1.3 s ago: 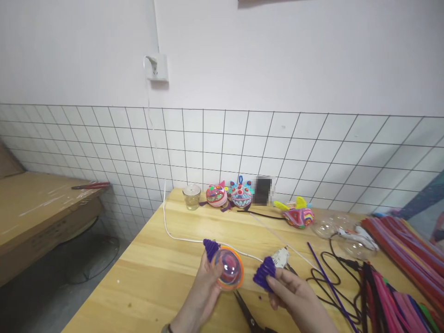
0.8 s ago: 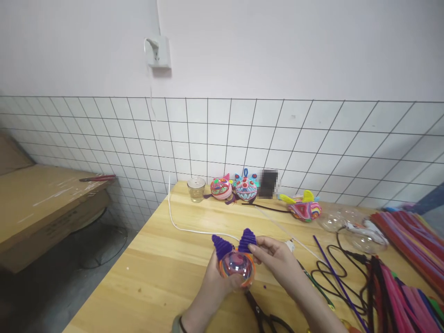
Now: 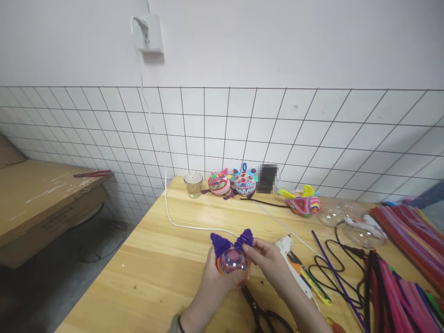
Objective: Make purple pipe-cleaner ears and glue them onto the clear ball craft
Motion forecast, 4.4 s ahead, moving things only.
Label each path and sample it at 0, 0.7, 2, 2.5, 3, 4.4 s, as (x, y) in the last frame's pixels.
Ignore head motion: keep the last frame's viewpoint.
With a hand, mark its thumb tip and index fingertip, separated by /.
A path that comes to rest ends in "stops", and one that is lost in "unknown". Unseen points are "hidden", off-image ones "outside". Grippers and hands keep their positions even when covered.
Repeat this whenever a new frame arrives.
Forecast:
clear ball craft with colorful stripes: (233, 263) (233, 263) (233, 262) (215, 249) (212, 242) (212, 242)
purple pipe-cleaner ear: (244, 240) (245, 240) (246, 240) (240, 246) (236, 251) (236, 257)
left hand: (246, 272)/(231, 243) (245, 269)/(231, 242) (239, 261)/(227, 241) (221, 245)/(197, 226) (234, 256)/(234, 258) (237, 259)/(237, 265)
right hand: (242, 244)/(240, 249) (241, 245)/(239, 251) (243, 243)/(244, 252) (238, 249)/(245, 265) (233, 255)/(234, 266) (240, 247)/(242, 263)

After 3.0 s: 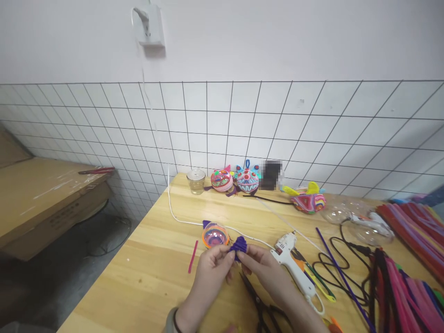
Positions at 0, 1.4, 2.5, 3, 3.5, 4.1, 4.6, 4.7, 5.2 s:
clear ball craft with colorful stripes: (215, 238) (215, 238) (215, 238) (215, 238) (223, 244) (229, 256) (219, 250) (226, 252) (234, 259)
purple pipe-cleaner ear: (239, 247) (239, 253) (236, 246) (241, 240) (244, 238) (248, 236) (249, 236) (250, 235) (246, 235)
left hand: (237, 252)/(237, 254) (240, 254)/(240, 260) (234, 248)/(235, 253) (206, 228)/(198, 220) (234, 255)/(226, 229) (218, 237)/(228, 238) (205, 232)/(217, 228) (214, 236)/(221, 233) (236, 251)/(234, 237)
right hand: (236, 251)/(237, 261) (243, 243)/(245, 259) (239, 246)/(243, 262) (243, 242)/(243, 250) (246, 239)/(240, 242) (250, 239)/(246, 247) (252, 237)/(251, 249) (253, 237)/(253, 251) (249, 239)/(246, 244)

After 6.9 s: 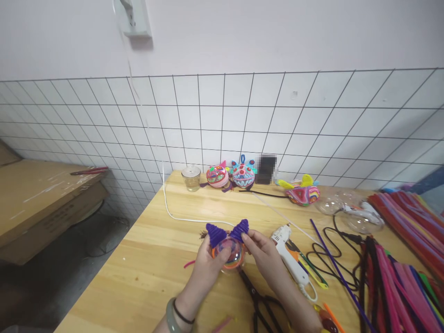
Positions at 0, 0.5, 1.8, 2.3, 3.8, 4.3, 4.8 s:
clear ball craft with colorful stripes: (230, 253) (230, 253) (229, 253) (230, 254) (230, 252) (225, 247) (225, 245)
purple pipe-cleaner ear: (240, 230) (240, 230) (240, 230) (241, 231) (243, 232) (241, 241) (241, 241)
white hot glue gun: (287, 252) (287, 252) (287, 252) (287, 252) (287, 252) (281, 243) (280, 245)
left hand: (230, 247)/(226, 233) (230, 246)/(226, 233) (231, 246)/(227, 233) (231, 246)/(227, 234) (230, 245)/(226, 233) (217, 235)/(217, 228) (226, 250)/(220, 227)
right hand: (241, 234)/(240, 242) (241, 235)/(242, 244) (241, 234)/(240, 244) (242, 234)/(245, 248) (245, 236)/(247, 249) (278, 247)/(280, 248) (291, 259)/(286, 250)

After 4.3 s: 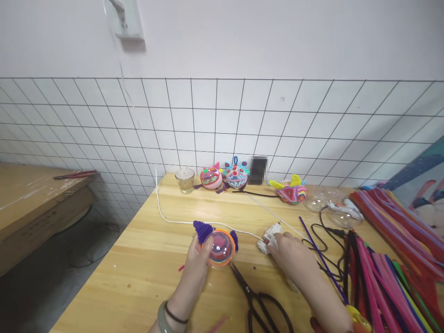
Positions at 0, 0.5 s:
left hand: (212, 236)/(211, 229) (220, 250)/(214, 228)
right hand: (270, 245)/(272, 246) (283, 256)/(278, 248)

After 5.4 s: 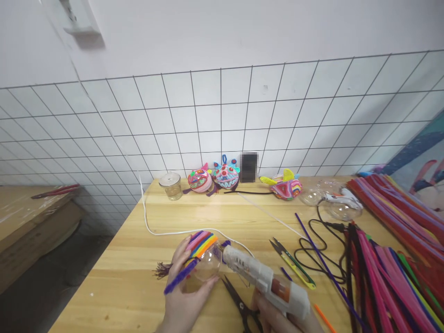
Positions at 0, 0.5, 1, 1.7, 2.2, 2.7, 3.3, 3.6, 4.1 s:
clear ball craft with colorful stripes: (204, 256) (203, 256) (201, 255) (182, 244) (184, 248) (184, 250) (210, 270) stops
purple pipe-cleaner ear: (225, 249) (225, 249) (225, 249) (225, 249) (225, 249) (223, 244) (228, 236) stops
white hot glue gun: hidden hidden (273, 275) (263, 247) (261, 235) stops
left hand: (210, 272)/(192, 250) (209, 272)/(190, 251) (210, 272)/(187, 243) (175, 248)/(171, 240) (179, 251)/(174, 237) (181, 254)/(178, 238) (221, 295)/(212, 247) stops

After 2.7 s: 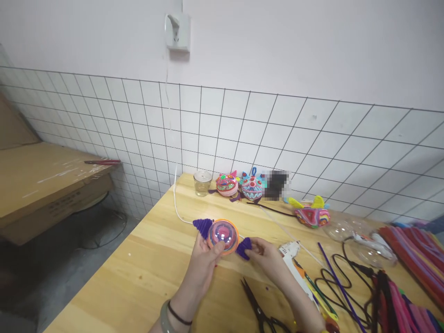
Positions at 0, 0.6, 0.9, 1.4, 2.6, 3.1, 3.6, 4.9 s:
clear ball craft with colorful stripes: (223, 238) (245, 262) stops
purple pipe-cleaner ear: (244, 248) (258, 239) (258, 240) (256, 241) (256, 241) (255, 241) (255, 243) (255, 245)
left hand: (224, 239)/(215, 227) (258, 283)/(245, 244) (259, 282)/(246, 242) (258, 283)/(246, 241) (258, 283)/(244, 241) (259, 283)/(245, 242) (258, 285)/(244, 241) (256, 288)/(245, 246)
right hand: (244, 249)/(241, 243) (263, 241)/(257, 235) (264, 241)/(257, 235) (262, 243)/(256, 238) (261, 242)/(256, 240) (260, 242)/(258, 246) (259, 243)/(258, 248) (260, 245)/(257, 250)

